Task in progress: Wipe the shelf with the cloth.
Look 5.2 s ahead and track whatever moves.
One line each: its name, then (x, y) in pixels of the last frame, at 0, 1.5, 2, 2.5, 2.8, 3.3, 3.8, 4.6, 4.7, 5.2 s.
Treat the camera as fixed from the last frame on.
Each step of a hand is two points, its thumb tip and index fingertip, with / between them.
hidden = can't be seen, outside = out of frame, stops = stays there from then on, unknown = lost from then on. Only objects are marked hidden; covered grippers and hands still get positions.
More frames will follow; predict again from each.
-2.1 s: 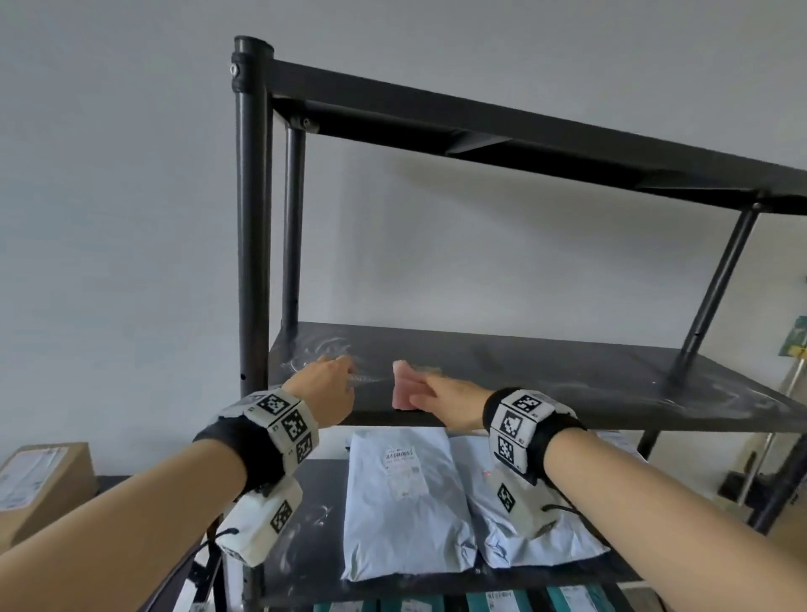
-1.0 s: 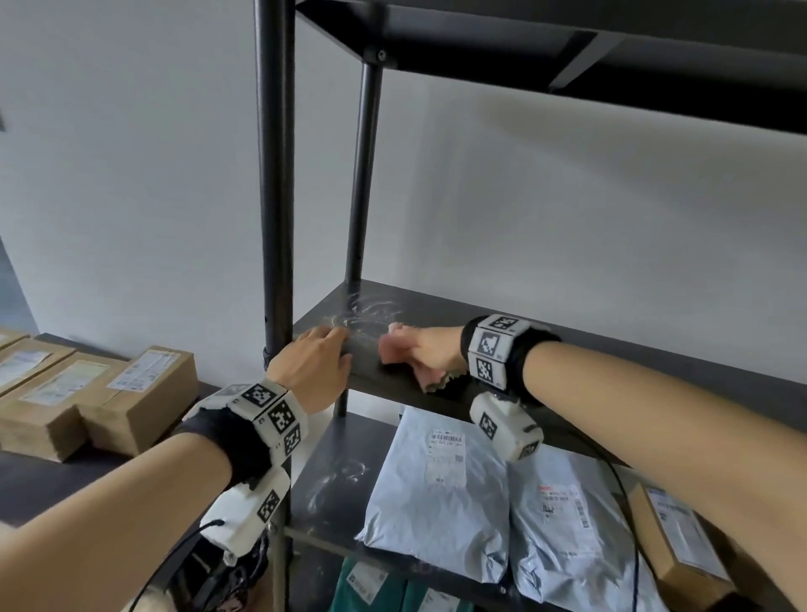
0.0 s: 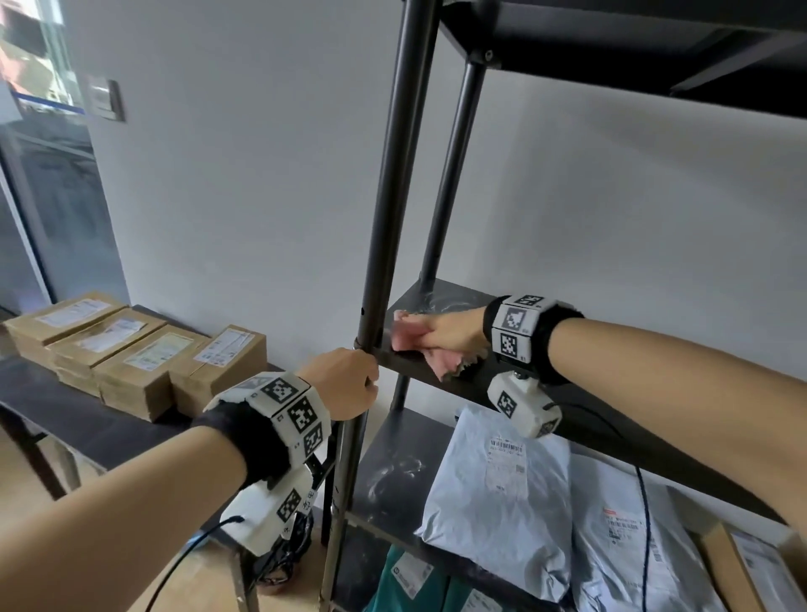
pink cloth: (425, 342) (414, 343) (448, 328) (479, 314) (453, 297) (486, 344) (566, 369) (578, 394) (615, 398) (639, 434)
left hand: (373, 378)/(379, 376) (419, 334)/(416, 344) (430, 333)/(416, 337) (436, 323)/(426, 321) (448, 318)/(440, 314) (459, 313)/(450, 317) (493, 322)/(484, 328) (537, 358)/(530, 364) (550, 370)/(536, 376) (551, 394)/(545, 402)
right hand: (417, 331)/(411, 344) (421, 340)/(390, 329) unknown

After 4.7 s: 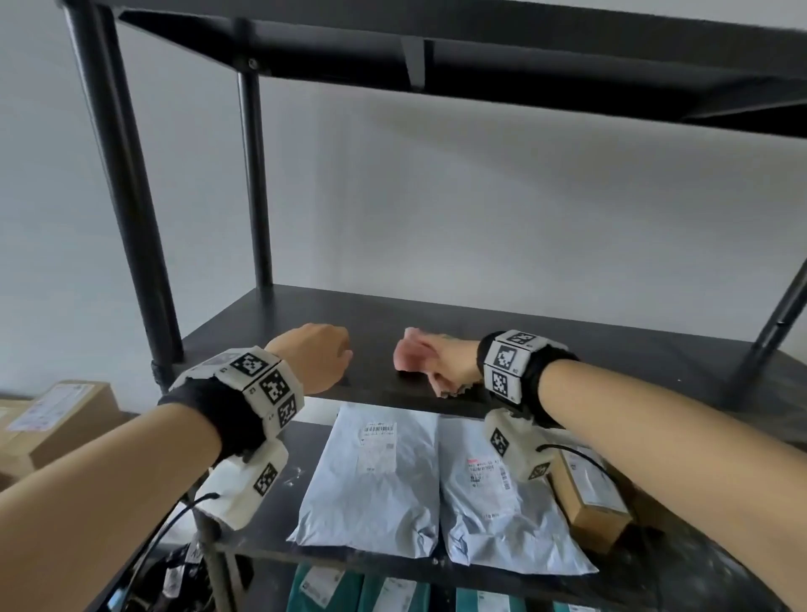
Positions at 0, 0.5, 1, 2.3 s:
pink cloth: (417, 357) (417, 382) (306, 359) (381, 372)
left hand: (345, 345)/(342, 354) (341, 366)/(346, 375) (228, 366)/(243, 367) (318, 346)/(322, 351)
right hand: (418, 360)/(405, 348) (421, 402)/(418, 386) (329, 384)/(284, 382) (387, 377)/(384, 386)

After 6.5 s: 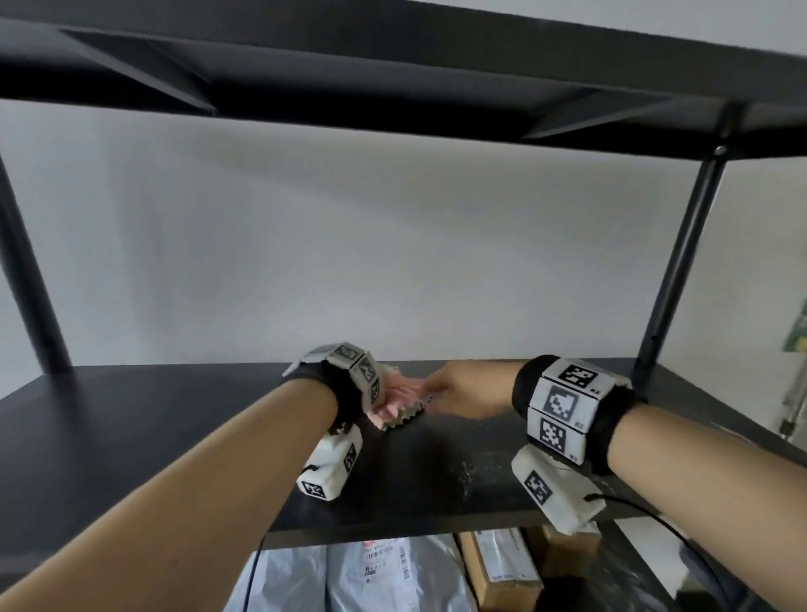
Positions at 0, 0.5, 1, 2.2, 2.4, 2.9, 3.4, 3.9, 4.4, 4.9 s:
pink cloth: (396, 399) (432, 427) (473, 458) (410, 456) (512, 414) (463, 382) (392, 367) (306, 371) (211, 385) (222, 484)
right hand: (424, 401)/(415, 396) (460, 391)/(452, 381) (474, 439)/(453, 428) (423, 448)/(413, 463) (516, 429)/(501, 427) (485, 384)/(464, 388) (412, 375)/(388, 383) (301, 361)/(318, 404) (246, 383)/(217, 400) (231, 463)/(255, 549)

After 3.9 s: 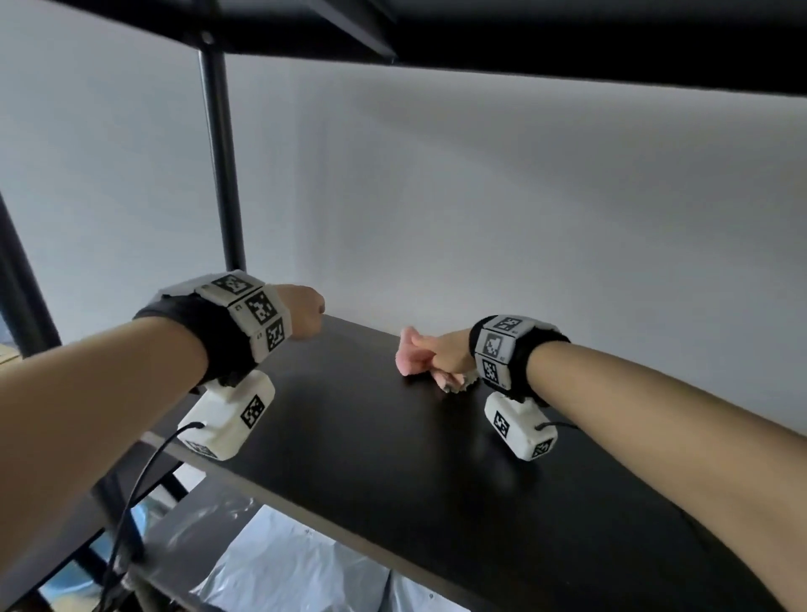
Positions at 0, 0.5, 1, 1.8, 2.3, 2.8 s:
pink cloth: (420, 357) (329, 342) (298, 452) (774, 603) outside outside
left hand: (309, 316)/(312, 312) (200, 331)/(209, 324) (227, 354)/(256, 329) (453, 492)/(465, 453) outside/(708, 577) outside
right hand: (419, 344)/(423, 396) (360, 350)/(330, 359) (315, 431)/(304, 539) outside/(751, 590) outside outside

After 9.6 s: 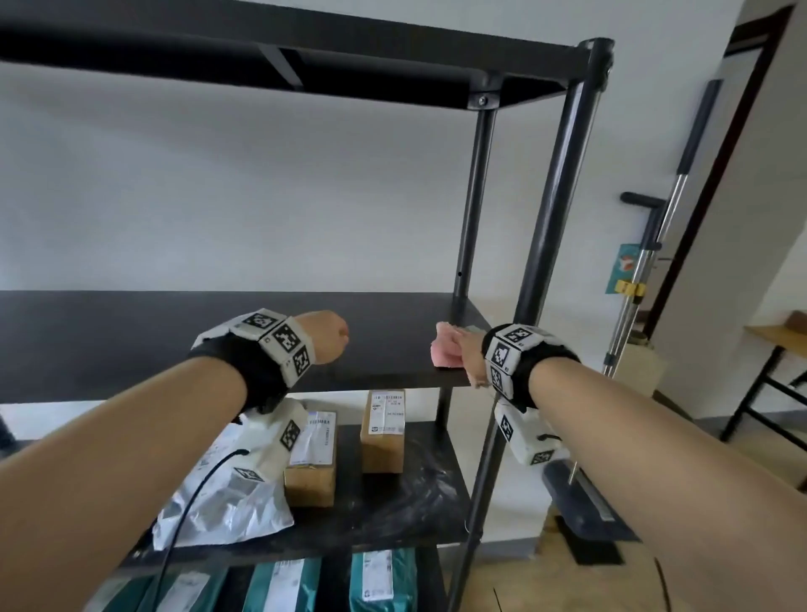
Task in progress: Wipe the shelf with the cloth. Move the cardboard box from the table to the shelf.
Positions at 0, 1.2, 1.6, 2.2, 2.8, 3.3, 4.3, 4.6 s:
pink cloth: (450, 348) (460, 363) stops
left hand: (344, 328)/(340, 335) outside outside outside outside outside outside outside
right hand: (464, 364)/(454, 345) outside/(31, 508) outside outside outside outside outside outside

